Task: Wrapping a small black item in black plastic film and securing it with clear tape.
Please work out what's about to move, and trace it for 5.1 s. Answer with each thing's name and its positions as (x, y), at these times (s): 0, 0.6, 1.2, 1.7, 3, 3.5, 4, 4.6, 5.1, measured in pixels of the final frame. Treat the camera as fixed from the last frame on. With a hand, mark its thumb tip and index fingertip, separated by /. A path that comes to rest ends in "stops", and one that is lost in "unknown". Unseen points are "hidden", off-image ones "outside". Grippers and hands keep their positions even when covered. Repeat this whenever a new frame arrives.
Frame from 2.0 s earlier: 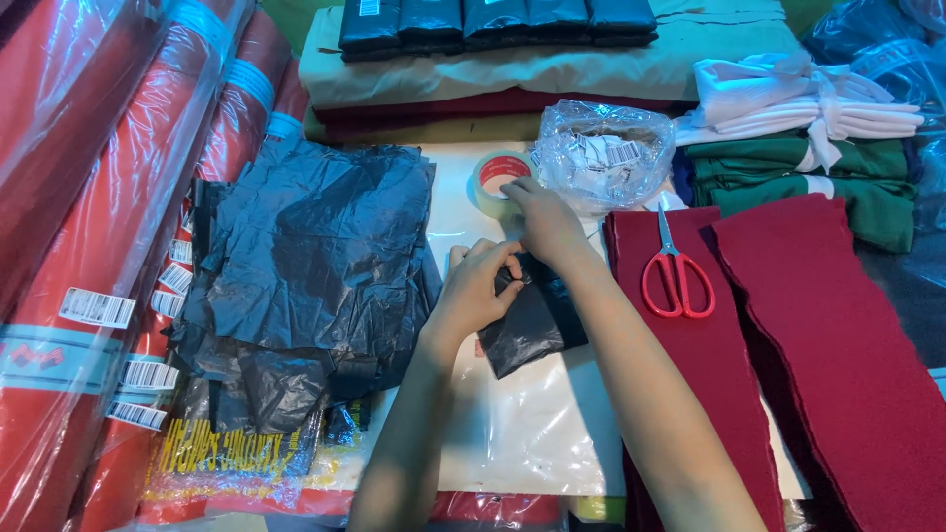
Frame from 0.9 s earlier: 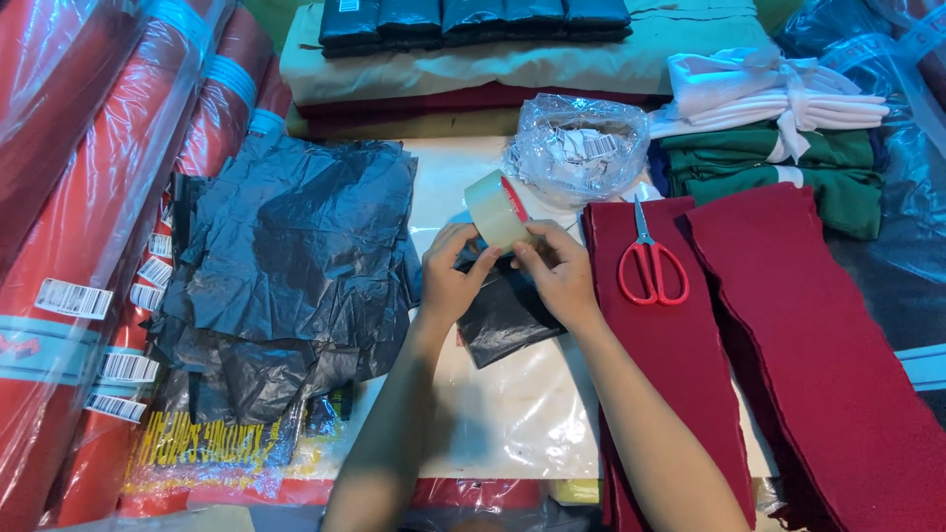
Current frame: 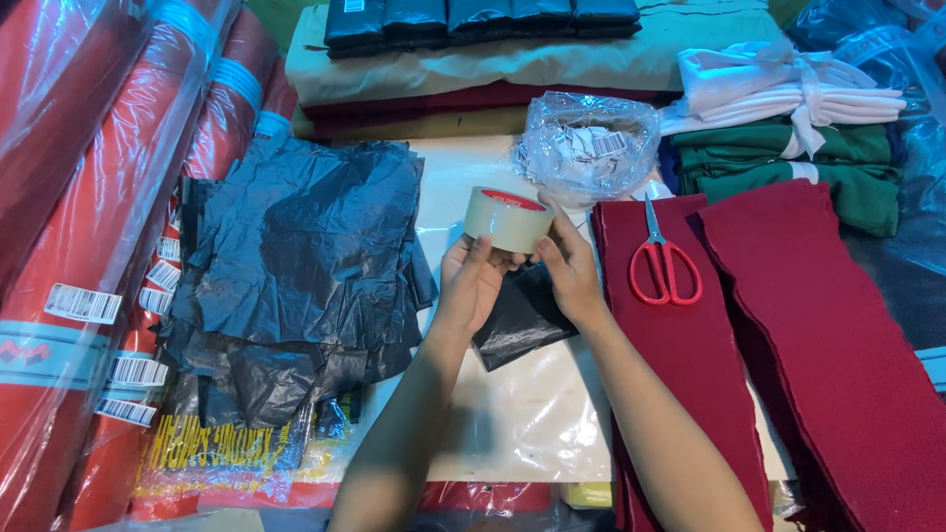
roll of clear tape: (508, 220) (522, 214) (533, 218) (553, 229) (516, 236) (515, 239) (516, 240) (548, 234) (546, 246)
left hand: (485, 234)/(499, 232) (508, 243)/(520, 238) (520, 250)/(482, 208) (538, 259)/(525, 219) (473, 227)/(489, 232) (472, 228)/(488, 233) (474, 224)/(490, 228) (502, 243)/(491, 209) (521, 264)/(519, 244)
right hand: (539, 232)/(541, 189) (536, 242)/(559, 189) (523, 259)/(578, 193) (531, 254)/(555, 214) (535, 259)/(536, 242) (532, 264)/(538, 258) (533, 263)/(539, 260) (564, 243)/(587, 190) (541, 257)/(573, 199)

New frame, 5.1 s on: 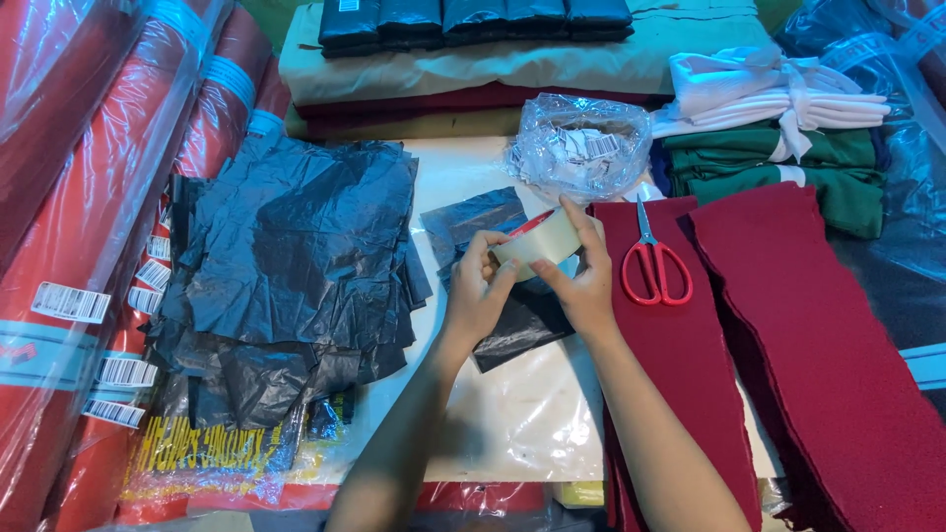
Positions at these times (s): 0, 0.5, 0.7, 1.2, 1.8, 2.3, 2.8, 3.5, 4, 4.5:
roll of clear tape: (538, 244) (537, 245) (536, 245) (536, 245) (538, 244) (547, 236) (550, 231) (546, 230) (541, 229) (549, 228)
left hand: (514, 262)/(512, 242) (510, 261)/(515, 261) (510, 264)/(513, 265) (511, 266)/(515, 266) (502, 271)/(513, 265) (521, 250)/(521, 231) (514, 247)/(505, 230) (500, 248)/(510, 248) (493, 248)/(499, 255) (511, 244)/(506, 227)
right hand: (534, 255)/(565, 198) (530, 255)/(560, 198) (527, 255)/(557, 199) (527, 253)/(557, 198) (532, 253)/(559, 197) (538, 248)/(576, 195) (533, 247)/(583, 195) (512, 255)/(560, 205) (521, 247)/(569, 196) (527, 246)/(584, 198)

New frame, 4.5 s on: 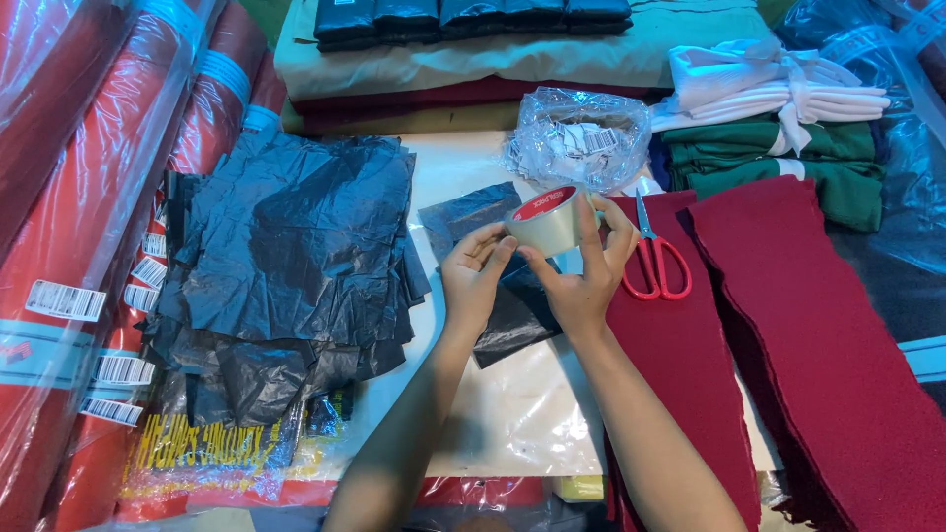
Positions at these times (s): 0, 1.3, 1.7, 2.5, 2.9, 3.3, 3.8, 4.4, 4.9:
roll of clear tape: (547, 223) (568, 219) (567, 215) (568, 218) (562, 218) (558, 216) (553, 218) (547, 213) (544, 211)
red-handled scissors: (650, 248) (650, 248) (650, 248) (650, 248) (652, 246) (652, 226) (605, 266) (574, 277) (555, 270)
left hand: (509, 239)/(504, 223) (508, 242)/(516, 245) (504, 240)/(512, 244) (501, 238)/(506, 244) (506, 239)/(515, 241) (498, 235)/(506, 236) (491, 232)/(499, 236) (481, 229)/(487, 233) (481, 230)/(486, 237)
right hand: (525, 241)/(582, 193) (577, 220)/(606, 182) (602, 200)/(599, 187) (616, 199)/(586, 232) (647, 238)/(665, 227) (640, 240)/(667, 223) (618, 252)/(578, 234) (598, 236)/(548, 296) (552, 245)/(533, 279)

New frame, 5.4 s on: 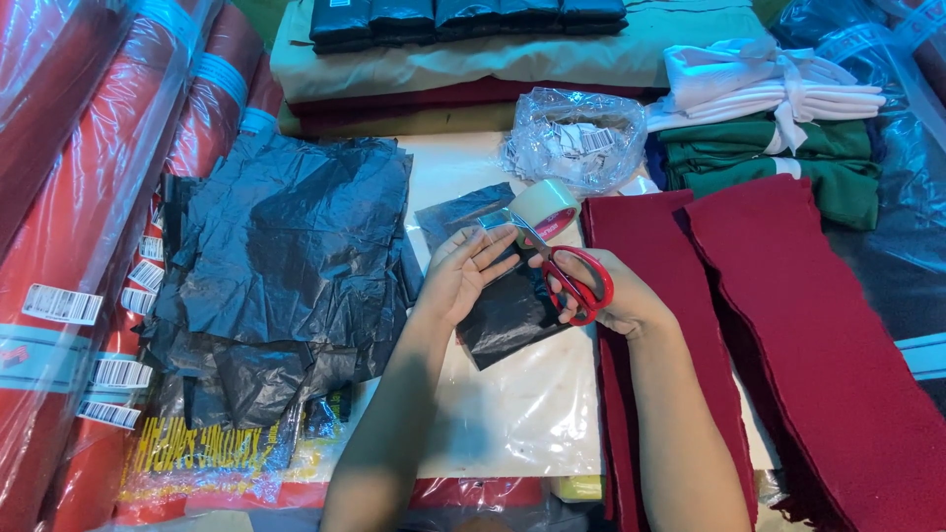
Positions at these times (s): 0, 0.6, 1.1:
red-handled scissors: (559, 269) (563, 265) (643, 239)
right hand: (552, 251)/(539, 266) (567, 248)/(543, 261) (632, 250)/(654, 229)

